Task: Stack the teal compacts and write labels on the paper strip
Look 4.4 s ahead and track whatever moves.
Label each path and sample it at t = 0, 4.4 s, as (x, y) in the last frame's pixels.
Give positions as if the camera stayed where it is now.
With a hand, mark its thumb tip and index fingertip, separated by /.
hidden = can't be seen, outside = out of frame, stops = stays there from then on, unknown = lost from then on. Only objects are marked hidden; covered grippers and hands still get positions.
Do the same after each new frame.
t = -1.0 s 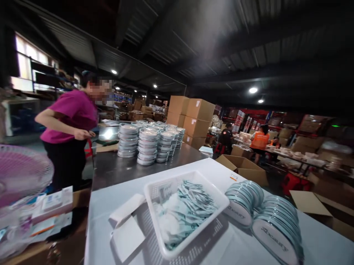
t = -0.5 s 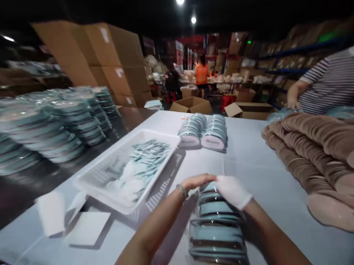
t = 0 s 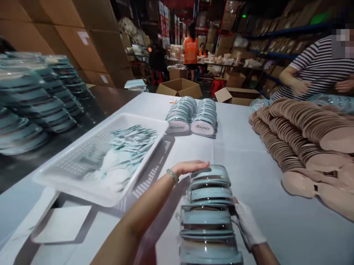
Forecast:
stack of teal compacts: (209, 217) (210, 250)
left hand: (213, 168)/(211, 175) outside/(202, 230)
right hand: (231, 195)/(225, 199) outside

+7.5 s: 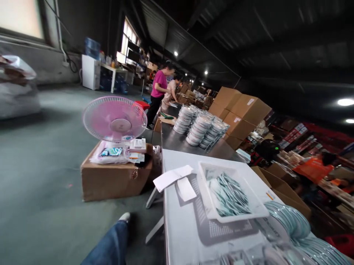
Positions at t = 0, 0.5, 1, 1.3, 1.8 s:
stack of teal compacts: hidden (194, 142) (191, 131) (188, 128) (190, 132)

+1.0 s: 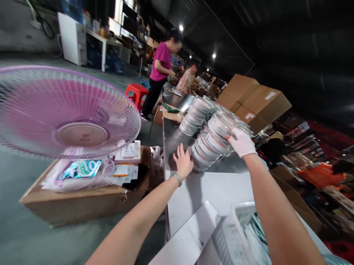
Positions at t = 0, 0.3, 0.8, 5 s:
stack of teal compacts: (213, 144) (211, 143) (207, 155) (207, 155)
white paper label strip: (194, 236) (194, 236) (189, 250) hidden
left hand: (193, 157)/(190, 149) (187, 180)/(189, 176) (200, 243)/(195, 228) outside
right hand: (228, 136)/(230, 131) (229, 147)/(232, 136) unknown

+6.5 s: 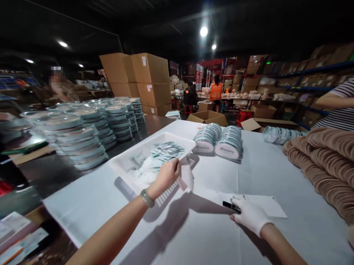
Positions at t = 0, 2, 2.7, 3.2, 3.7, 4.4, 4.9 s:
white paper label strip: (221, 199) (203, 193) (211, 231) (217, 264) outside (194, 215) (185, 219)
black marker: (232, 207) (211, 211) (196, 174) (275, 213) (273, 233) (269, 260) outside
left hand: (179, 163)/(180, 169) (196, 152)/(194, 151) (205, 259)/(205, 232) (210, 241)/(207, 214) (213, 264)/(209, 234) (198, 196)/(197, 183) outside
right hand: (234, 215)/(228, 201) (211, 205)/(213, 197) (197, 179)/(199, 168) (252, 215)/(255, 199) unknown

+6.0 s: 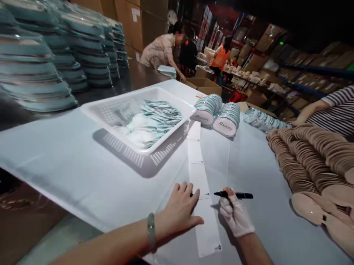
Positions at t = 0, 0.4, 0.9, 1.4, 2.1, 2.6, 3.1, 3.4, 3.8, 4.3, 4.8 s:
black marker: (235, 195) (235, 205) (225, 204) (221, 208) (220, 213) (219, 215) (221, 215) (220, 215) (221, 214) stops
right hand: (229, 190)/(226, 193) (217, 200)/(221, 205) (212, 200)/(215, 208) (205, 201)/(209, 205) (204, 202)/(204, 211) (204, 203)/(204, 214) (206, 202)/(207, 215) (206, 203)/(206, 215) (207, 200)/(207, 212) (207, 201)/(207, 211) (209, 202)/(210, 213)

